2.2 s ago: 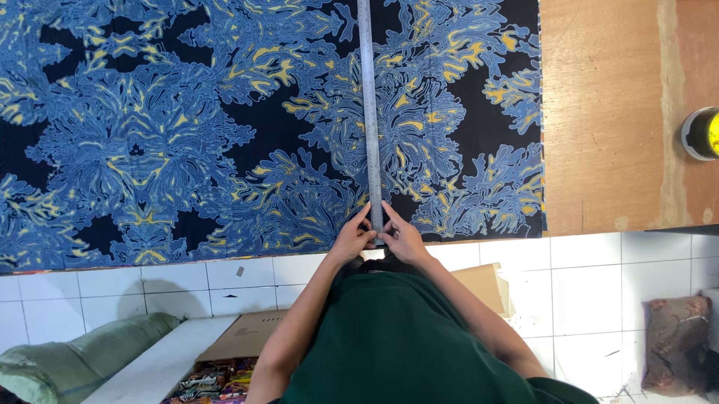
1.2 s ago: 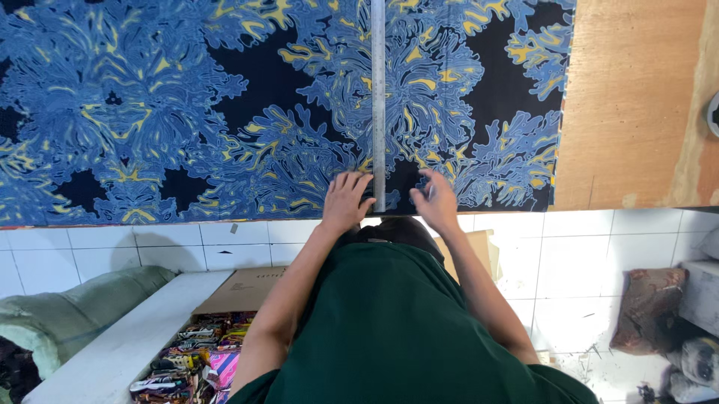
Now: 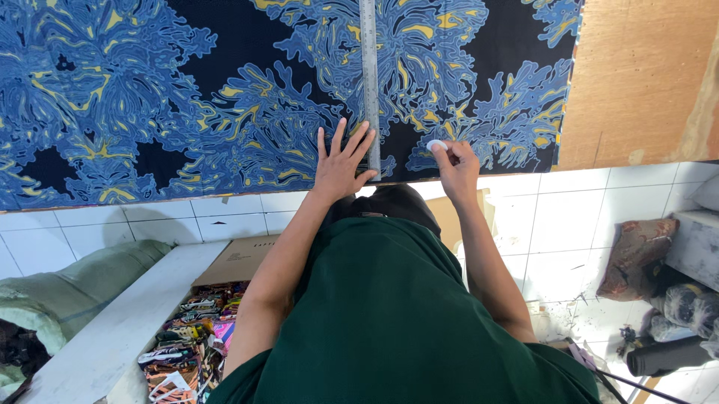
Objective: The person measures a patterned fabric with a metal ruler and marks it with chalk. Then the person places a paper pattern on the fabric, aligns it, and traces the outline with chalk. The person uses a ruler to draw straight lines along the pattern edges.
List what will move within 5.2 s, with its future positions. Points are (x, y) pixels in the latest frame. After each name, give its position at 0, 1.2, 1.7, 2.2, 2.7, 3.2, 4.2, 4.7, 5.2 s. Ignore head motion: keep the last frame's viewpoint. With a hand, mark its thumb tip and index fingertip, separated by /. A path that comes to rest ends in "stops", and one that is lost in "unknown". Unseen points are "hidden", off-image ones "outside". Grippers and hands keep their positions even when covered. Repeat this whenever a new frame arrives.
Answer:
long metal ruler: (370, 79) (369, 35) (369, 38) (370, 59) (369, 69) (368, 72) outside outside outside
white tailor's chalk: (436, 146) (424, 146) (417, 141) (389, 95) (382, 86) (403, 197) outside outside outside
left hand: (375, 176)/(372, 131) (375, 182)/(372, 132) (375, 182)/(372, 130) (376, 184)/(370, 131) (372, 181)/(370, 131) (369, 180)/(368, 130) outside outside outside
right hand: (435, 146)/(437, 146) (421, 148)/(424, 143) (414, 145)/(418, 137) (387, 102)/(391, 89) (380, 91)/(384, 80) (401, 204)/(406, 190) outside outside outside

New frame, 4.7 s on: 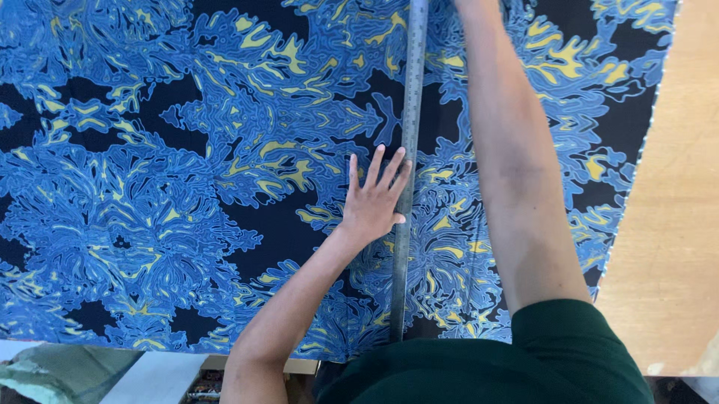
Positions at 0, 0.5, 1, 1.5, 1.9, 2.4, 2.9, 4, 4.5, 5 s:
long metal ruler: (410, 140) (408, 163) (407, 205) (402, 233) (371, 257) (283, 330) (334, 321) (97, 390) outside outside
white tailor's chalk: (443, 83) (431, 63) (415, 354) hidden hidden hidden hidden hidden hidden hidden
left hand: (402, 224)/(408, 162) (403, 224)/(409, 162) (397, 233)/(406, 190) (382, 344)/(385, 328) (366, 323)/(364, 321) outside outside outside outside outside
right hand: outside (438, 58)/(443, 49) (421, 352)/(415, 342) (405, 361)/(400, 351) (408, 354)/(408, 334) outside (389, 387)/(380, 374) outside outside outside

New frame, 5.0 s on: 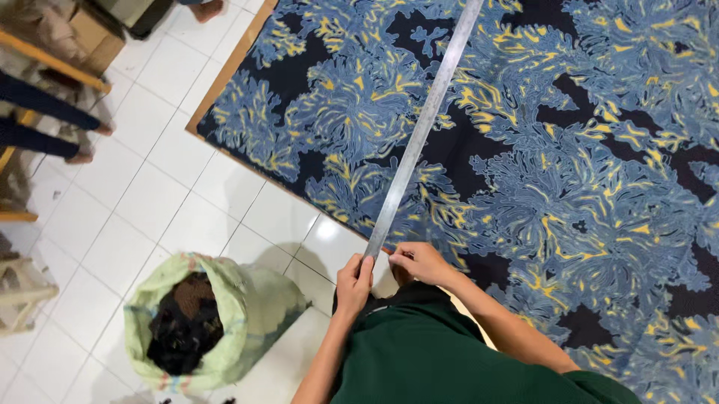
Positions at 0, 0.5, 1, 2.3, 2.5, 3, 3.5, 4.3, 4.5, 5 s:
long metal ruler: (426, 121) (369, 72) (364, 85) (355, 96) (347, 112) (339, 130) (342, 124) (353, 108) (354, 107) (345, 118)
left hand: (369, 260)/(371, 271) (313, 162)/(317, 174) (320, 151)/(325, 160) (309, 171)/(320, 150) (304, 184)/(321, 153) (303, 182)/(322, 153) (301, 190)/(322, 154) stops
right hand: (392, 260)/(396, 266) (303, 211)/(307, 207) (297, 195)/(296, 194) (316, 194)/(339, 178) (338, 200)/(361, 187) (337, 204)/(365, 188) (318, 197)/(342, 177) (306, 194)/(324, 166) (306, 194)/(328, 173) (343, 187)/(346, 187)

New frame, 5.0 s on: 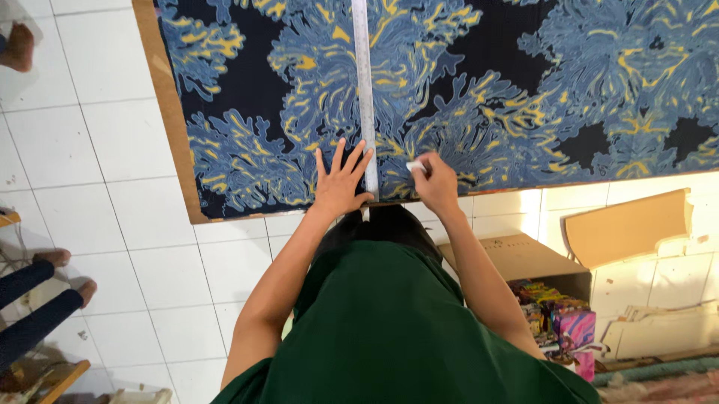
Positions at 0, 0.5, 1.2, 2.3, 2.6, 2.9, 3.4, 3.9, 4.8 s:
long metal ruler: (365, 90) (366, 100) (366, 107) outside outside outside outside (361, 29) (385, 38)
white tailor's chalk: (415, 167) (382, 126) (386, 229) outside outside outside outside (416, 159) hidden
left hand: (371, 199)/(370, 150) (372, 201)/(371, 151) (371, 198)/(369, 148) (363, 12)/outside (361, 13)/outside (358, 5)/outside (359, 15)/outside (367, 44)/outside (372, 205)/(380, 197)
right hand: (415, 166)/(418, 164) (381, 129)/(387, 115) (387, 228)/(386, 226) outside outside outside outside (416, 155)/(409, 157) (396, 150)/(408, 141)

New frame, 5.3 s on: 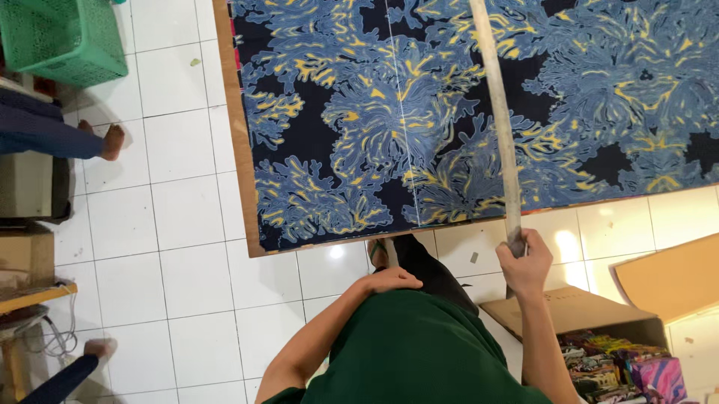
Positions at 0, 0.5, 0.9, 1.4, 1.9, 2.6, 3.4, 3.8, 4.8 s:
long metal ruler: (502, 129) (542, 94) (652, 66) outside outside outside outside outside outside
left hand: (418, 282)/(410, 293) (469, 297)/(458, 295) (551, 297)/(541, 301) (669, 295)/(656, 310) outside outside outside outside outside
right hand: (504, 243)/(512, 236) (554, 266)/(565, 257) (665, 289)/(679, 278) outside outside outside outside outside outside

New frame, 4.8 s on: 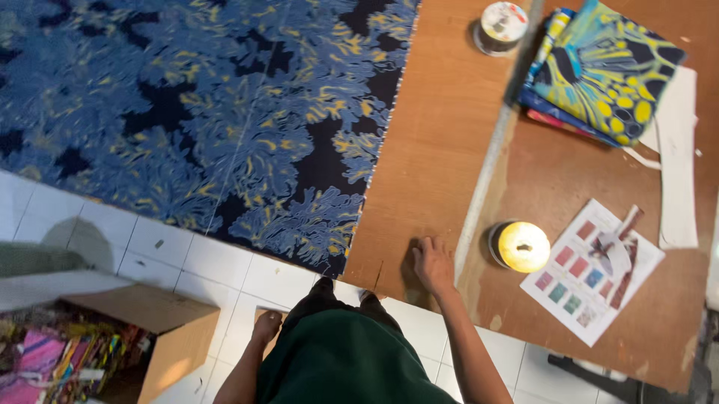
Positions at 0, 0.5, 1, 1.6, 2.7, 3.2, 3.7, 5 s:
left hand: (292, 310)/(291, 308) (274, 309)/(278, 307) (219, 337)/(229, 331) (148, 369)/(161, 371) outside outside outside outside
right hand: (414, 251)/(421, 247) (374, 272)/(375, 274) (251, 301)/(262, 299) (147, 288)/(160, 288) outside outside outside outside

